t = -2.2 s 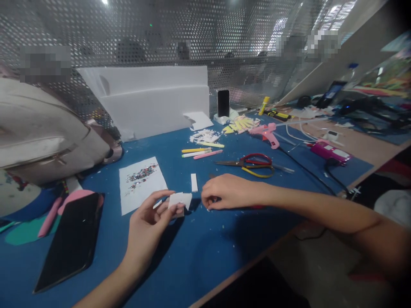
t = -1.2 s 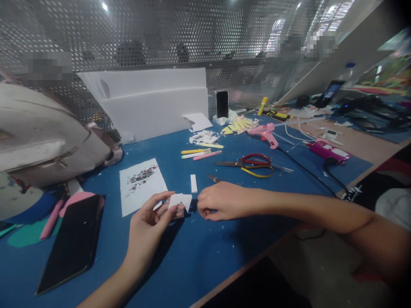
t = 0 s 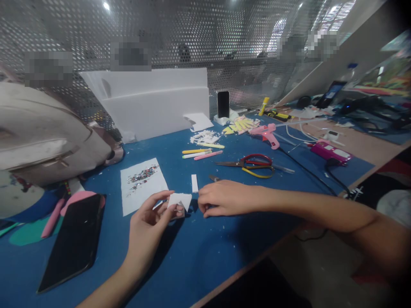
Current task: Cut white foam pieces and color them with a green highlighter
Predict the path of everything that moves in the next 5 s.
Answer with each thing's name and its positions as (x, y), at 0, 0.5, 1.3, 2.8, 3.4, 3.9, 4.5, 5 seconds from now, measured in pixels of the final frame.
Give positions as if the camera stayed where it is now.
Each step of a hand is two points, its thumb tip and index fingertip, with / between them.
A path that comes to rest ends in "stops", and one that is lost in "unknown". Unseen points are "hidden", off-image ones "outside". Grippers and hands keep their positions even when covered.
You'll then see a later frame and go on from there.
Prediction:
notched white foam tail piece: (181, 202) (181, 202) (181, 202) (189, 203) (200, 222) (202, 217) stops
left hand: (176, 204)/(171, 193) (175, 205)/(171, 194) (174, 206)/(170, 194) (172, 212)/(176, 206) (213, 286)/(230, 254) (217, 281)/(229, 251) (219, 282)/(230, 256) (210, 287)/(227, 269)
right hand: (206, 215)/(208, 214) (206, 215)/(209, 218) (206, 132)/(206, 129) (196, 195)/(198, 198) (207, 222)/(202, 220) (212, 236)/(212, 229) (218, 236)/(212, 235) (213, 254)/(205, 243)

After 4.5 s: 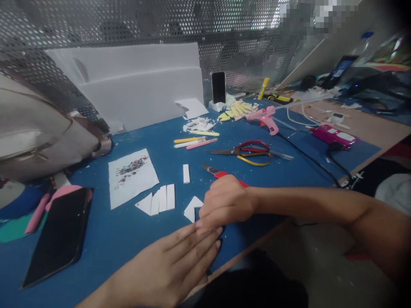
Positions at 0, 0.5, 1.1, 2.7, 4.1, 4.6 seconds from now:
notched white foam tail piece: (192, 208) (192, 208) (192, 208) (192, 208) (192, 208) (189, 199)
left hand: (206, 275)/(219, 249) (197, 279)/(216, 261) (195, 282)/(213, 272) (195, 280)/(212, 271) (171, 214)/(170, 198) (149, 215)/(148, 186)
right hand: (204, 229)/(199, 227) (198, 248)/(191, 236) (202, 268)/(197, 248) (205, 261)/(200, 248) (209, 207)/(193, 185) (192, 195)/(177, 193)

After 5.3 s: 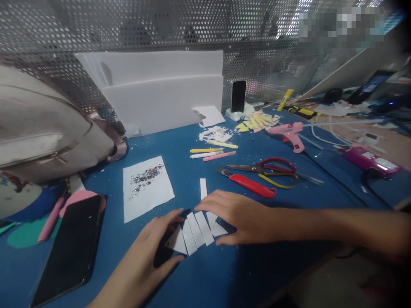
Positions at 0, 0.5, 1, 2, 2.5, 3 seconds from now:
notched white foam tail piece: (216, 226) (230, 209) (231, 208) (232, 208) (221, 214) (222, 215)
white foam strip: (204, 188) (203, 189) (215, 220) stops
left hand: (177, 249)/(180, 212) (189, 254)/(183, 203) (186, 244)/(182, 201) (173, 247)/(168, 208) (176, 243)/(173, 205) (176, 245)/(173, 206)
right hand: (217, 246)/(197, 212) (211, 209)/(200, 179) (220, 233)/(200, 206) (235, 228)/(213, 199) (223, 229)/(205, 206) (230, 230)/(211, 205)

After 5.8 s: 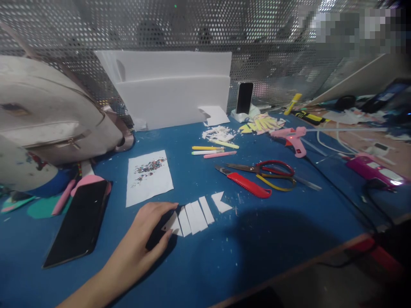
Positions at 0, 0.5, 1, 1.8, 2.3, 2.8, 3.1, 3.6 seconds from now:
green highlighter: (207, 152) (207, 152) (207, 152) (207, 152) (206, 151) (208, 148) (220, 230) outside
left hand: (168, 227)/(177, 207) (168, 228)/(178, 208) (169, 227)/(180, 208) (168, 225)/(179, 206) (165, 222)/(176, 206) (164, 218)/(173, 204) (188, 280)/(182, 234) (198, 289)/(190, 293)

